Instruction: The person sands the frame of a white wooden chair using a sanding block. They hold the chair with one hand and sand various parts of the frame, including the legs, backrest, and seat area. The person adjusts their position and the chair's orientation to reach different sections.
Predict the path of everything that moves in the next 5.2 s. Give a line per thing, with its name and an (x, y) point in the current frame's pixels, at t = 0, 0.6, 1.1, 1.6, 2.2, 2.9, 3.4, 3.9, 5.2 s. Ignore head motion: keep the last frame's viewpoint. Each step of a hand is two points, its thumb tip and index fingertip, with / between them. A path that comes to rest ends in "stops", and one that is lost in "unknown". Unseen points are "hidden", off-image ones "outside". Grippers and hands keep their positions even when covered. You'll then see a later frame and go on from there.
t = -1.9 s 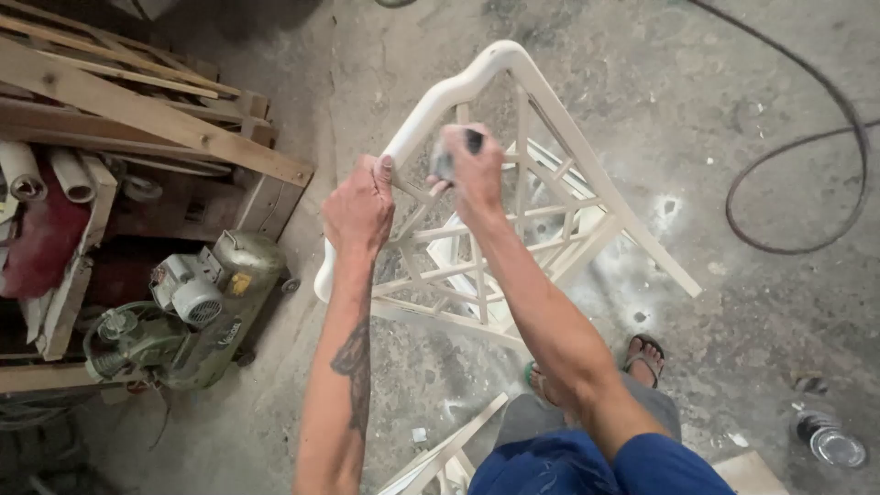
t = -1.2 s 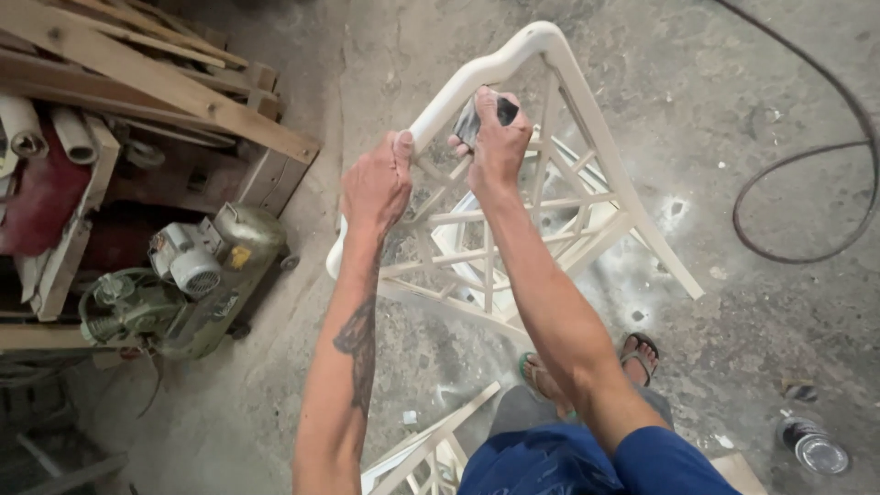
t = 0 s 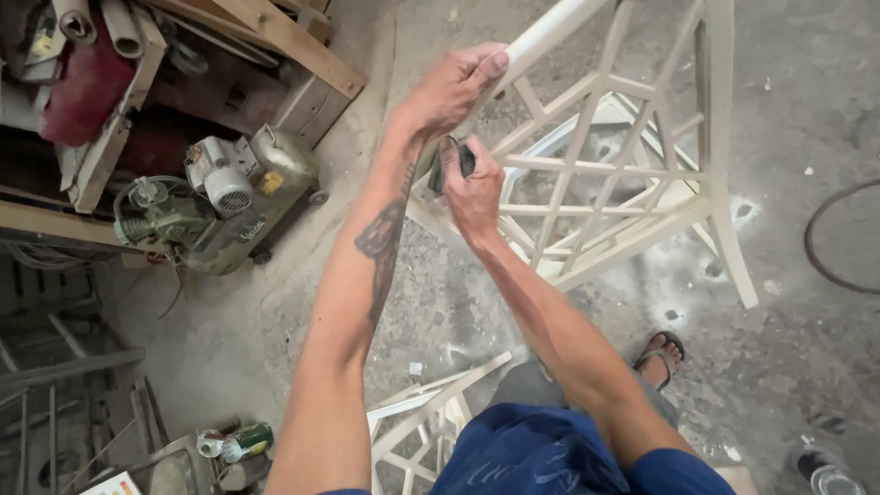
white wooden lattice-back chair: (605, 169) (602, 174) (593, 175) (595, 176) (560, 159) (553, 160) (585, 157) (562, 150) (525, 151)
dark sanding block: (452, 162) (447, 182) (428, 206) (432, 207) (575, 186) outside (718, 12) (710, 50) outside
left hand: (506, 57)/(522, 75) (512, 56)/(491, 86) (509, 53)/(493, 83) (483, 70)/(505, 56) (509, 40)/(504, 62) (528, 48)/(505, 75) (521, 54)/(502, 88) (527, 52)/(498, 83) (524, 47)/(496, 70)
right hand: (449, 141)/(459, 167) (446, 170)/(440, 173) (426, 197)/(422, 204) (427, 204)/(434, 210) (570, 194)/(569, 174) outside outside (709, 41)/(715, 56) outside

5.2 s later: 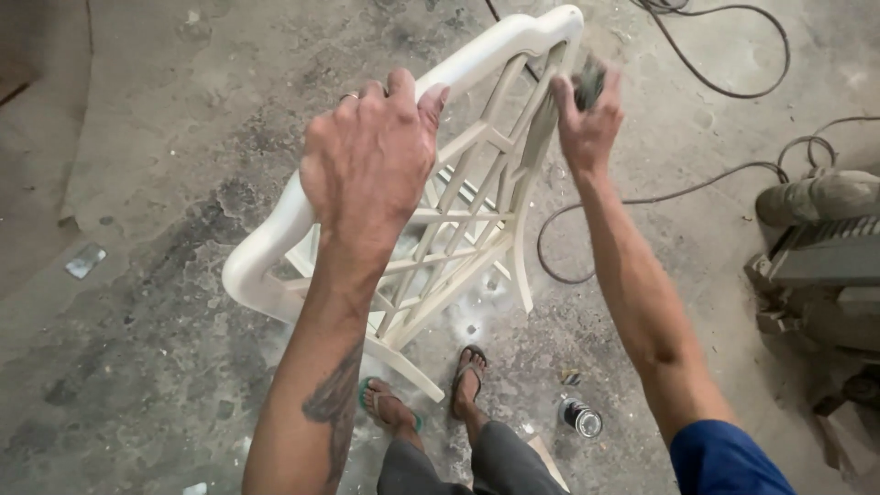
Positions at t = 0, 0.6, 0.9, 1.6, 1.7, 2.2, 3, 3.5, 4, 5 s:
white wooden lattice-back chair: (440, 220) (442, 223) (447, 229) (354, 233) (356, 241) (351, 256) (434, 199) (408, 187) (391, 179) (401, 166)
dark sanding block: (587, 85) (576, 85) (585, 64) (604, 150) (603, 144) (598, 108) (557, 237) (514, 268) (512, 277) (455, 164)
left hand: (439, 94)/(390, 115) (440, 96)/(393, 113) (444, 98)/(404, 122) (461, 130)/(421, 125) (458, 137)/(424, 117) (466, 134)/(425, 145) (394, 57)/(380, 87) (136, 47)/outside (88, 27)/(45, 98) (161, 59)/(125, 105)
right hand: (555, 76)/(580, 65) (553, 71)/(580, 85) (566, 47)/(583, 68) (592, 143)/(600, 143) (592, 137)/(599, 140) (573, 97)/(585, 103) (558, 233)/(560, 222) (519, 270)/(511, 274) (517, 279)/(510, 277) (443, 194)/(464, 156)

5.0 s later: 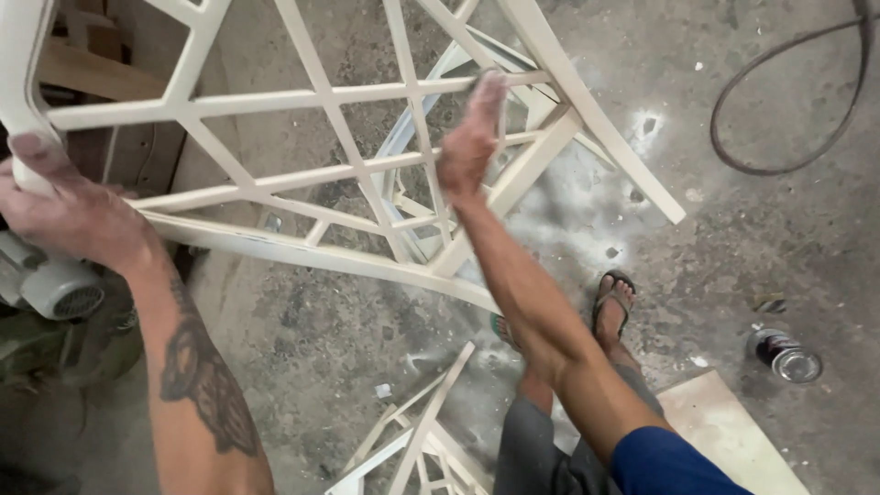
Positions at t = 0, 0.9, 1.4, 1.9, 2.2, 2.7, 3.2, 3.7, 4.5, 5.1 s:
white wooden lattice-back chair: (392, 127) (391, 100) (388, 101) (354, 109) (357, 115) (353, 115) (348, 110) (348, 118) stops
dark sanding block: (487, 85) (474, 92) (443, 96) (406, 100) (468, 101) (442, 110) (427, 111) (466, 107) (488, 121) (426, 103)
left hand: (31, 146)/(61, 188) (41, 156)/(56, 188) (40, 153)/(58, 183) (34, 164)/(58, 193) (37, 169)/(59, 192) (32, 172)/(63, 197) stops
right hand: (480, 132)/(495, 71) (440, 121)/(491, 82) (442, 147)/(448, 89) (423, 157)/(413, 90) (466, 159)/(474, 86) (454, 162)/(436, 100) (438, 164)/(419, 106) (460, 146)/(459, 92) (474, 187)/(480, 132) (438, 167)/(426, 95)

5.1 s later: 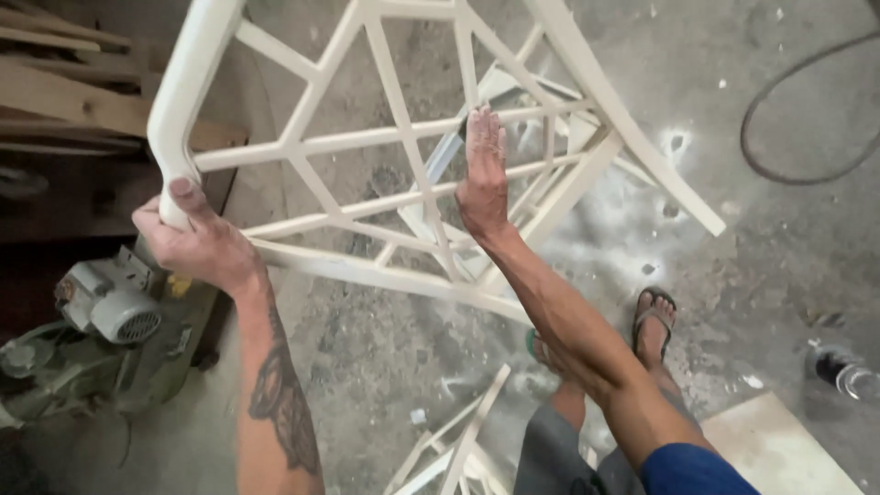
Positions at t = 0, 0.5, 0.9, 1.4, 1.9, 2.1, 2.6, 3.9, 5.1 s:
white wooden lattice-back chair: (413, 138) (413, 134) (414, 129) (411, 132) (409, 136) (406, 139) (396, 142) (394, 145) (373, 163)
dark sanding block: (474, 124) (476, 182) (488, 134) (497, 131) (458, 126) (433, 131) (440, 143) (444, 165) (438, 182)
left hand: (174, 184)/(183, 211) (174, 184)/(184, 211) (177, 184)/(184, 208) (178, 177)/(183, 202) (179, 181)/(186, 204) (184, 180)/(191, 201) (177, 177)/(188, 202) (189, 181)/(191, 205) (191, 193)/(190, 213)
right hand: (485, 182)/(476, 117) (478, 198)/(471, 172) (479, 146)/(488, 114) (484, 140)/(485, 116) (450, 152)/(458, 113) (443, 160)/(431, 114) (433, 163)/(431, 128) (443, 179)/(431, 157) (438, 189)/(440, 213)

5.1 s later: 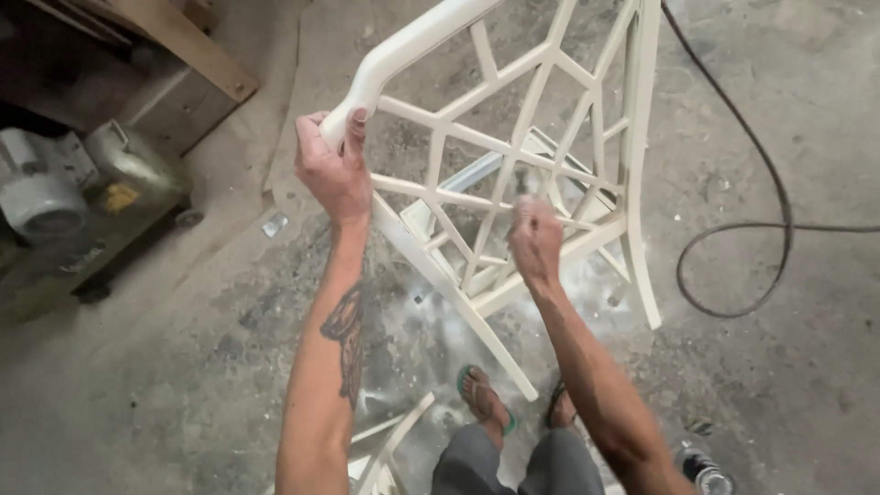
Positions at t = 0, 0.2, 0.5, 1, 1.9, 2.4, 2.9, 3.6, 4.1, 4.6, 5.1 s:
white wooden lattice-back chair: (516, 154) (506, 159) (496, 159) (532, 189) (541, 212) (487, 255) (511, 222) (504, 204) (449, 253) (471, 232) (522, 207)
dark sanding block: (529, 193) (524, 160) (527, 160) (488, 159) (509, 185) (472, 198) (447, 200) (448, 149) hidden hidden hidden
left hand: (361, 110)/(334, 125) (348, 122)/(335, 133) (344, 134)/(337, 141) (359, 169)/(355, 174) (364, 199)/(364, 195) (387, 213)/(380, 195) (383, 216)/(376, 192) (423, 259)/(406, 244) (403, 226)/(392, 210) (418, 231)/(383, 217) (395, 238)/(371, 225)
right hand: (528, 198)/(517, 218) (530, 153)/(509, 181) (529, 164)/(523, 175) (490, 186)/(483, 149) (497, 189)/(505, 169) (456, 201)/(467, 191) (438, 198)/(437, 190) (440, 146)/(445, 152) (367, 181)/(361, 165) (478, 157)/(472, 151) (453, 142)/(446, 142)

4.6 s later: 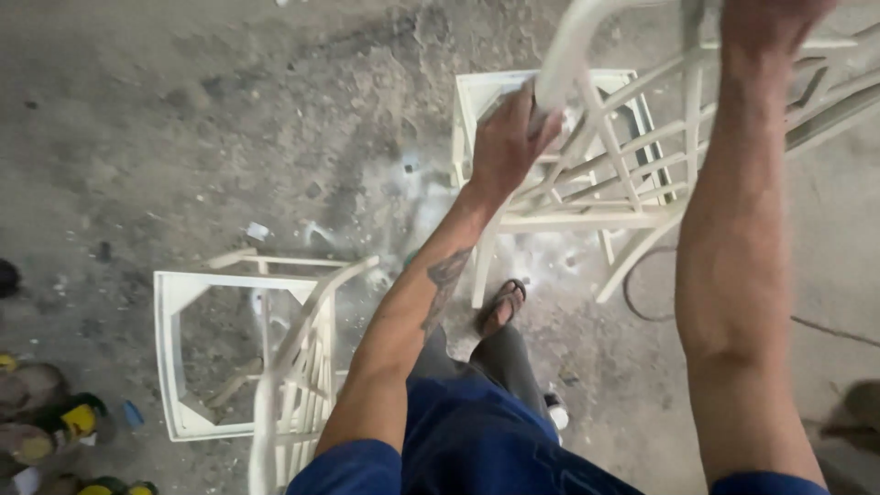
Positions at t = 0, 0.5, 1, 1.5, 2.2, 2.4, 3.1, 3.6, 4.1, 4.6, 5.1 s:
white wooden lattice-back chair: (619, 151) (683, 157) (756, 168) (747, 165) (741, 172) (742, 173) (741, 180) (746, 185) (745, 188) (752, 194) (761, 194)
dark sanding block: hidden hidden (598, 151) (577, 155) (620, 138) (640, 122) (637, 113) (648, 99) (637, 120) (652, 109) (731, 125)
left hand: (560, 117)/(538, 78) (553, 111)/(535, 81) (647, 40)/(626, 21) (640, 53)/(610, 13) (613, 62)/(586, 17) (611, 67)/(585, 25) (613, 75)/(585, 30) (617, 78)/(599, 47) (615, 75)/(602, 47) (623, 85)/(606, 54) (615, 81)/(603, 55)
right hand: (741, 82)/(742, 71) (771, 49)/(768, 45) (591, 148)/(599, 154) (568, 140)/(572, 141) (617, 119)/(616, 117) (639, 97)/(637, 95) (624, 89)/(622, 108) (622, 70)/(632, 91) (612, 89)/(620, 109) (629, 76)/(632, 95) (730, 88)/(712, 107)

